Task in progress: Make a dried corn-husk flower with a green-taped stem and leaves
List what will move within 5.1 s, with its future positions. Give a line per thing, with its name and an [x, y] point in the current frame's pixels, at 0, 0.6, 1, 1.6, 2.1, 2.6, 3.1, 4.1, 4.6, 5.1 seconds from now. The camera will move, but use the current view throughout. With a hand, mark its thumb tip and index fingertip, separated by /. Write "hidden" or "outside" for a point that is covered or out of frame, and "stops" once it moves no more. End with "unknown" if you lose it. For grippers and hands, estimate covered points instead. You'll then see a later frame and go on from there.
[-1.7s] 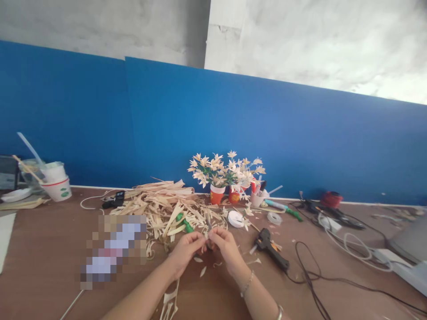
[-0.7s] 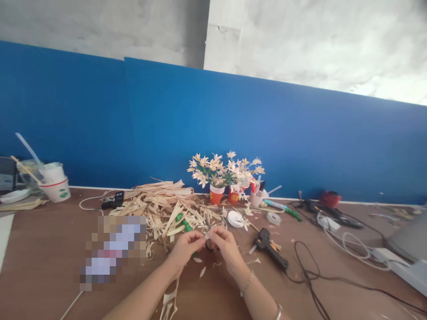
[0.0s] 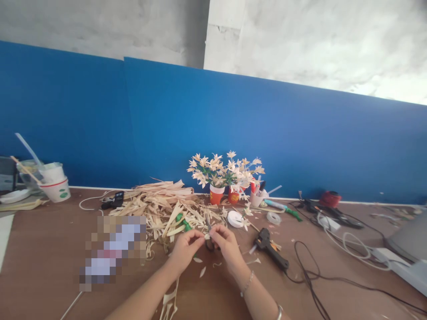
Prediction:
black hot glue gun: [268, 245] [268, 245] [268, 245] [268, 245] [268, 245] [268, 245] [268, 245] [271, 237] [229, 235] [214, 244]
small corn-husk flower in progress: [206, 236] [207, 239] [205, 234] [204, 233] [206, 234] [205, 234] [205, 234] [202, 232] [200, 230] [197, 231]
left hand: [205, 238]/[205, 241] [207, 240]/[207, 245] [203, 235]/[203, 239] [203, 234]/[202, 237] [206, 238]/[204, 234] [201, 236]/[202, 237] [200, 236]/[201, 237] [201, 234]/[199, 235] [199, 231]/[197, 234] [197, 230]/[194, 236]
right hand: [209, 231]/[213, 237] [205, 235]/[208, 242] [209, 235]/[210, 235] [211, 235]/[207, 235] [211, 229]/[214, 238] [210, 230]/[211, 239] [209, 231]/[211, 240] [273, 244]/[272, 237] [227, 237]/[227, 238] [216, 252]/[214, 246]

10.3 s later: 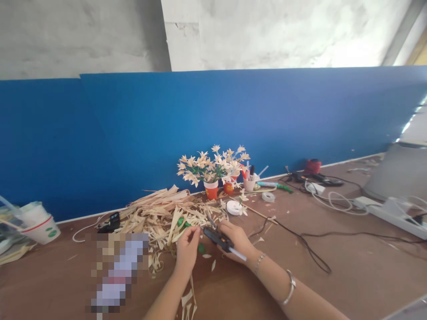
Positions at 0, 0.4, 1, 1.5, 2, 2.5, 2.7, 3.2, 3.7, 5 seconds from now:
black hot glue gun: [217, 238] [217, 239] [217, 238] [217, 239] [216, 238] [216, 239] [217, 238] [220, 234] [233, 223] [265, 222]
corn-husk petal: [207, 256] [207, 256] [207, 256] [207, 256] [207, 256] [207, 256] [207, 256] [207, 256] [207, 256] [202, 239]
right hand: [222, 244]/[222, 240] [222, 245]/[221, 240] [221, 244]/[221, 240] [221, 245]/[221, 240] [222, 244]/[221, 241] [222, 245]/[221, 240] [222, 244]/[221, 240] [222, 238]/[223, 236] [232, 225]/[234, 219] [204, 241]/[207, 243]

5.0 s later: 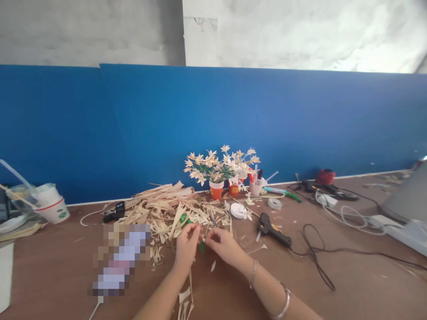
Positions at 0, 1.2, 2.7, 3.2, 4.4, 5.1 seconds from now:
small corn-husk flower in progress: [201, 227] [207, 232] [205, 230] [208, 231] stops
corn-husk petal: [204, 238] [209, 232] stops
left hand: [201, 226]/[201, 228] [206, 235]/[210, 232] [205, 229]/[204, 229] [208, 233]/[208, 233] [205, 234]/[210, 232] [203, 233]/[209, 231]
right hand: [206, 241]/[208, 243] [211, 237]/[213, 242] [211, 232]/[212, 238] [211, 233]/[213, 240] [210, 233]/[211, 241] [211, 238]/[209, 241]

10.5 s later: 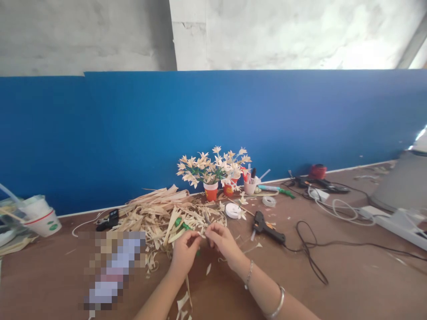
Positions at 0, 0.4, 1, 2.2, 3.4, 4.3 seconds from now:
small corn-husk flower in progress: [203, 236] [204, 238] [204, 234] [205, 235] [205, 233] [193, 228]
corn-husk petal: [204, 236] [205, 239] [205, 234] [205, 235] [205, 233] [195, 228]
left hand: [200, 237]/[202, 240] [205, 241]/[205, 245] [206, 241]/[206, 236] [208, 238]/[207, 242] [206, 238]/[206, 240] [194, 229]/[194, 230]
right hand: [205, 231]/[208, 236] [204, 234]/[207, 237] [206, 230]/[209, 234] [205, 232]/[208, 230] [208, 230]/[210, 229] [270, 228]/[267, 224]

